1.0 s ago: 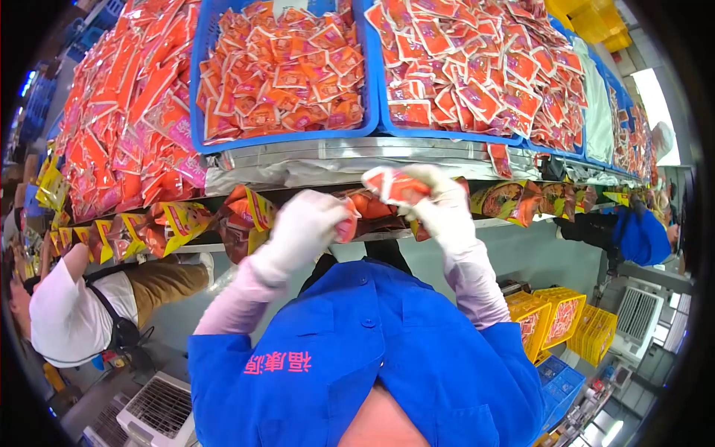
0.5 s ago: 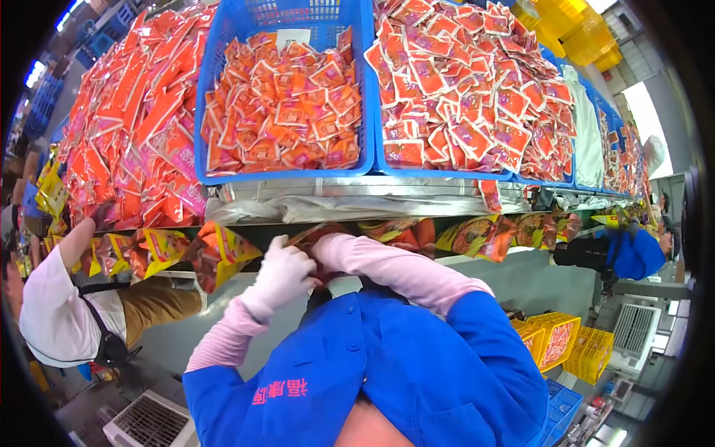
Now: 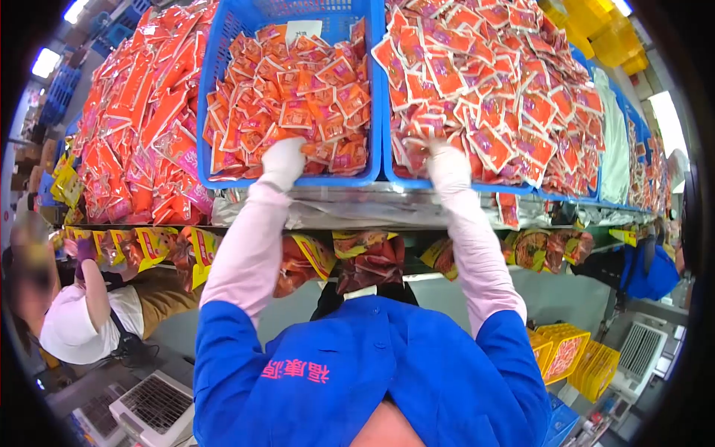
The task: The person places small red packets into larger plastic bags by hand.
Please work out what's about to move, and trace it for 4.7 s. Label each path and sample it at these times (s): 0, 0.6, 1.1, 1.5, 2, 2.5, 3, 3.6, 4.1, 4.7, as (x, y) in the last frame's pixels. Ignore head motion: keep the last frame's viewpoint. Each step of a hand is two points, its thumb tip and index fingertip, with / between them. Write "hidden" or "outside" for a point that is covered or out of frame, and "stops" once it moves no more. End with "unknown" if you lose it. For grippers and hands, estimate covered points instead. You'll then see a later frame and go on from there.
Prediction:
red packet with white edges: hidden hidden hidden hidden hidden hidden (448, 161) (361, 274) hidden hidden
yellow and red plastic bag: (366, 259) (311, 264) (178, 269) stops
yellow and red plastic bag: (442, 257) (442, 257) (442, 257) (442, 257) (332, 272) (232, 281) stops
yellow and red plastic bag: (534, 249) (534, 249) (534, 249) (534, 249) (534, 249) (534, 249) (534, 249) (352, 264) (349, 267) (249, 232)
yellow and red plastic bag: (572, 247) (572, 247) (572, 247) (572, 247) (572, 247) (572, 247) (572, 247) (572, 247) (572, 247) (374, 277)
left hand: (302, 154)/(303, 152) (304, 285)/(302, 281) (282, 143)/(291, 135) (286, 144)/(283, 138) (328, 295)/(327, 282) (281, 190)/(269, 182) (265, 178)/(269, 167) (343, 266)/(343, 257) (313, 263)/(314, 254) (356, 296)/(357, 281)
right hand: (433, 154)/(431, 142) (323, 271)/(327, 267) (423, 151)/(430, 141) (439, 152)/(439, 141) (358, 278)/(355, 273) (372, 197)/(374, 187) (447, 163)/(442, 152) (371, 279)/(368, 271) (390, 212)/(387, 200) (393, 272)/(387, 262)

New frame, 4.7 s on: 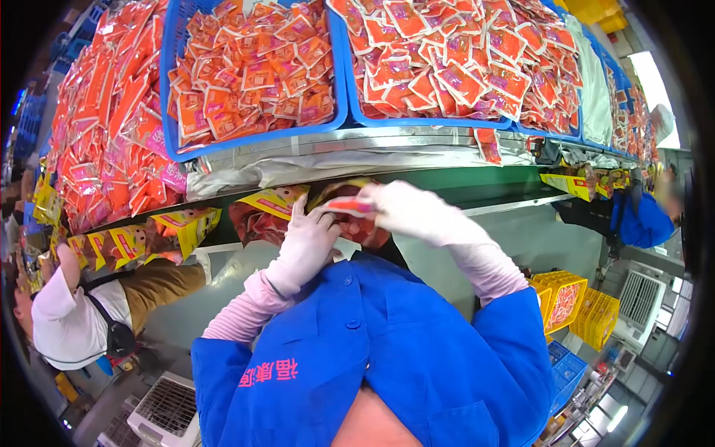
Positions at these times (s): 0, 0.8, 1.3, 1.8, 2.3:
yellow and red plastic bag: (355, 222) (291, 216) (291, 216) hidden hidden
left hand: (338, 246)/(337, 228) (233, 137)/(224, 114) (310, 74)/(311, 60) (297, 105)/(298, 88) (296, 105)/(297, 91)
right hand: (373, 210)/(365, 201) (414, 34)/(421, 5) (392, 54)/(384, 31) outside (513, 19)/(525, 13)

